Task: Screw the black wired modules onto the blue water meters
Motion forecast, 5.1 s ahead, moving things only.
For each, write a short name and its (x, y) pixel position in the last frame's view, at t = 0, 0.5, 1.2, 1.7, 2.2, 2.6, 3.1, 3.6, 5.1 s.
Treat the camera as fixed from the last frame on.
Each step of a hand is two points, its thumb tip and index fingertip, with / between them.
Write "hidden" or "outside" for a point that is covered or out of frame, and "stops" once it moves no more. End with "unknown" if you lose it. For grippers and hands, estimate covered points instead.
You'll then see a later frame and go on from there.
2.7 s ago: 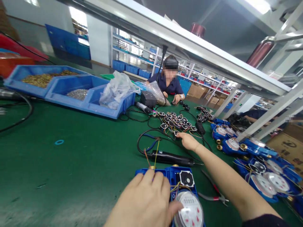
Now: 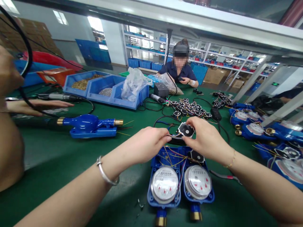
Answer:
black wired module: (186, 130) (192, 137) (187, 141) (177, 143) (175, 150) (175, 150) (175, 151) (168, 157) (169, 160)
left hand: (170, 138)/(165, 144) (171, 160)/(172, 157) (163, 164)/(162, 164) (161, 167)/(160, 172) (153, 172)/(161, 172) (160, 167)/(161, 170) (150, 171)/(158, 171) (152, 187)/(162, 177) (154, 189)/(163, 185)
right hand: (187, 136)/(188, 126) (194, 143)/(193, 134) (189, 147)/(188, 137) (179, 152)/(175, 140) (176, 158)/(171, 146) (176, 158)/(171, 147) (178, 158)/(171, 147) (171, 165)/(163, 155) (173, 166)/(164, 159)

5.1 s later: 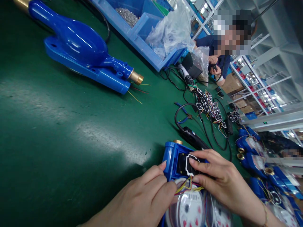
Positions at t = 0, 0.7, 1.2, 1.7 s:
black wired module: (191, 165) (190, 164) (198, 159) (198, 159)
black electric screwdriver: (195, 140) (195, 140) (195, 140) (188, 130)
left hand: (170, 204)/(178, 198) (170, 191)/(177, 193) (176, 185)/(175, 156) outside/(231, 190)
right hand: (195, 176)/(188, 163) (191, 176)/(187, 163) (219, 160)/(206, 151) (207, 139)/(206, 134)

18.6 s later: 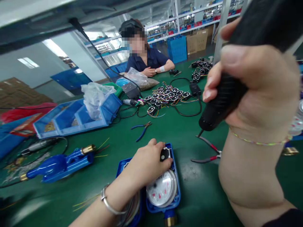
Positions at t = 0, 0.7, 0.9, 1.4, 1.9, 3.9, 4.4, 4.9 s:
black electric screwdriver: (246, 60) (177, 132) stops
blue water meter: (162, 183) (162, 184) (160, 191) (166, 199) (169, 200) hidden (188, 181) (240, 173)
left hand: (169, 159)/(166, 151) (169, 161)/(167, 153) (167, 167)/(169, 154) (164, 191)/(174, 167) (166, 192)/(175, 171) unknown
right hand: (233, 50)/(222, 42) (169, 137)/(170, 128) (173, 144)/(174, 133) (178, 208)/(172, 154) (181, 208)/(175, 157) outside/(243, 195) outside/(227, 200) (232, 186)/(251, 172)

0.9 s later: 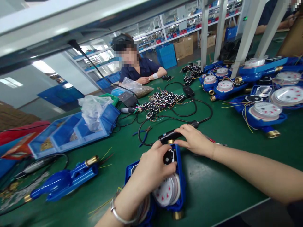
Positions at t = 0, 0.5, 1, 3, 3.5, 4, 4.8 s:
blue water meter: (169, 184) (175, 187) (178, 187) hidden (192, 169) (234, 156) (244, 128)
left hand: (172, 162)/(173, 151) (173, 181)/(179, 159) (175, 182)/(180, 162) unknown
right hand: (175, 142)/(174, 133) (187, 190)/(176, 149) (189, 190)/(178, 152) (233, 210)/(231, 161) (223, 205)/(225, 175) (232, 171)/(245, 155) (235, 142)/(245, 127)

